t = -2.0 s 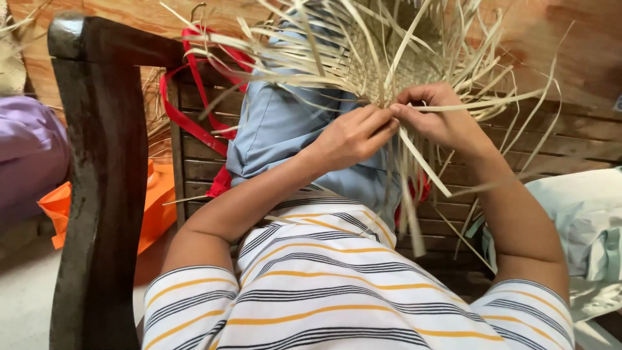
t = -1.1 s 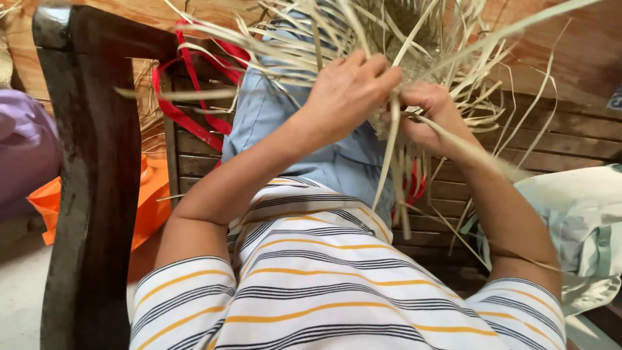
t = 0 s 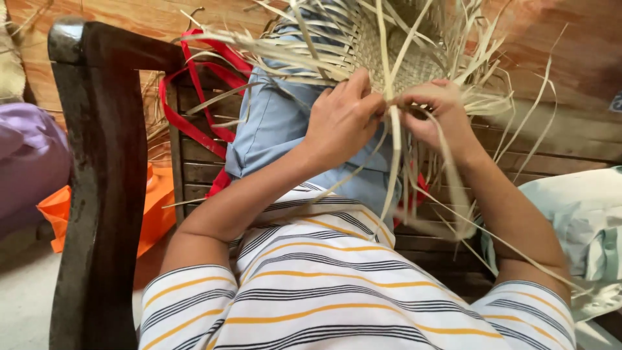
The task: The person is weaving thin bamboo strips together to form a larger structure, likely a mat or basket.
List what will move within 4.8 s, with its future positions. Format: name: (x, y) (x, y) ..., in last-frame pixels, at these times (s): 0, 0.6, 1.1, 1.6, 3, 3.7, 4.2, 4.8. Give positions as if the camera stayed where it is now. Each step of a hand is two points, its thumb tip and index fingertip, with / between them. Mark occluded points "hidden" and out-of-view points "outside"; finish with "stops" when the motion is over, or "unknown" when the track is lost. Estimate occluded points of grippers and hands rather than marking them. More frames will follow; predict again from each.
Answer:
partly woven bamboo strip basket: (394, 53) (389, 48) (398, 32) (400, 32) (407, 45) (402, 41) (402, 28) (393, 24)
left hand: (380, 119)/(374, 113) (423, 116)/(444, 90) (399, 85)/(408, 84) (393, 87)/(383, 85) (286, 67)/(306, 49) (403, 114)/(400, 107) (398, 76)/(400, 81) (400, 69)/(390, 67)
right hand: (397, 108)/(399, 114) (388, 97)/(394, 95) (388, 104)/(389, 101) (403, 90)/(406, 90) (414, 90)/(434, 74) (402, 94)/(421, 80) (398, 100)/(400, 86) (395, 96)/(404, 92)

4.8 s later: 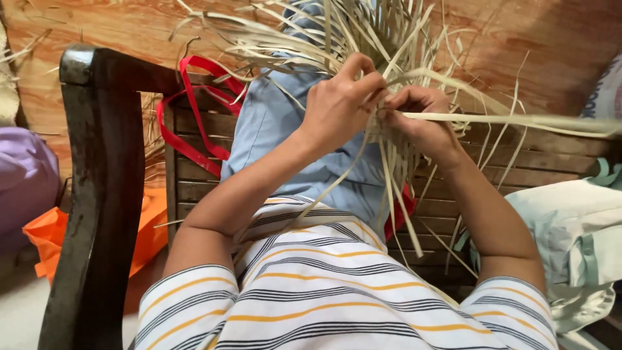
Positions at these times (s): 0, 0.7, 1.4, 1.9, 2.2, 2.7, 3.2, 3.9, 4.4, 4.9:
partly woven bamboo strip basket: (374, 51) (362, 60) (366, 66) (368, 64) (380, 69) (370, 69) (376, 54) (380, 55) (376, 65) (382, 51)
left hand: (382, 89)/(373, 87) (369, 106)/(369, 92) (378, 149)/(368, 144) (355, 97)/(354, 101) (377, 53)/(384, 53) (357, 141)/(346, 145) (383, 114)/(384, 104) (394, 107)/(389, 88) (381, 137)/(384, 130) (381, 113)/(392, 106)
right hand: (379, 113)/(387, 109) (370, 110)/(370, 109) (375, 117)/(382, 115) (370, 118)/(369, 106) (366, 125)/(366, 117) (366, 118)/(373, 113) (375, 122)/(375, 114) (380, 108)/(389, 112) (379, 112)/(380, 91) (389, 96)/(400, 84)

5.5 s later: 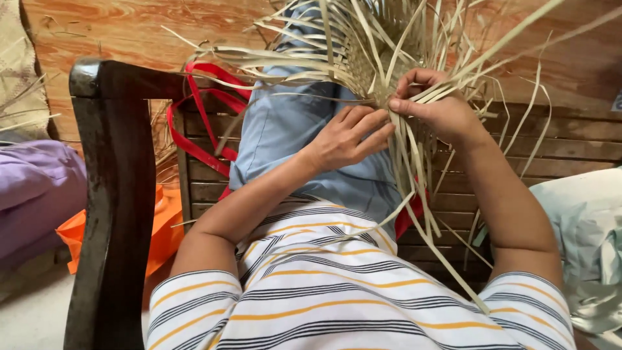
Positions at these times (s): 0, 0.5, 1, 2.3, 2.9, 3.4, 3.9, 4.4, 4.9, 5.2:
partly woven bamboo strip basket: (381, 53) (380, 55) (380, 61) (379, 57) (385, 47) (388, 40) (396, 46) (395, 44) (391, 42) (390, 39)
left hand: (389, 138)/(395, 123) (371, 110)/(381, 108) (387, 134)/(385, 133) (370, 116)/(370, 112) (373, 99)/(368, 97) (412, 65)/(393, 74) (383, 98)/(378, 101) (372, 91)/(364, 83) (380, 93)/(375, 85) (387, 82)/(389, 76)
right hand: (386, 103)/(396, 91) (385, 112)/(390, 90) (387, 111)/(393, 100) (372, 117)/(373, 104) (379, 110)/(384, 101) (382, 100)/(390, 100) (378, 109)/(382, 107) (376, 111)/(378, 106) (385, 102)/(389, 97) (388, 94)/(388, 96)

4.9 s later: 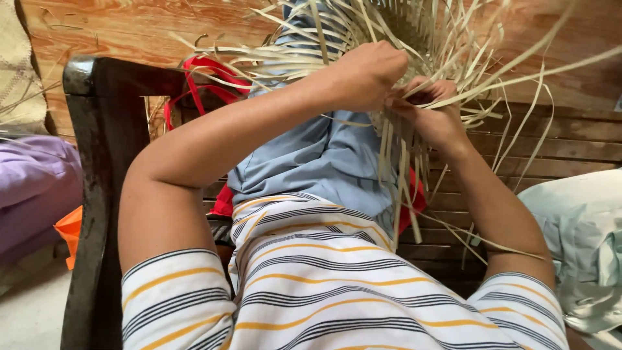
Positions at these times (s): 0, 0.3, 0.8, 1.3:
left hand: (382, 92)/(377, 85) (389, 81)/(391, 76) (392, 134)/(395, 115) (320, 155)/(319, 165)
right hand: (387, 102)/(390, 98) (390, 94)/(390, 96) (386, 94)/(394, 96) (401, 87)/(419, 75)

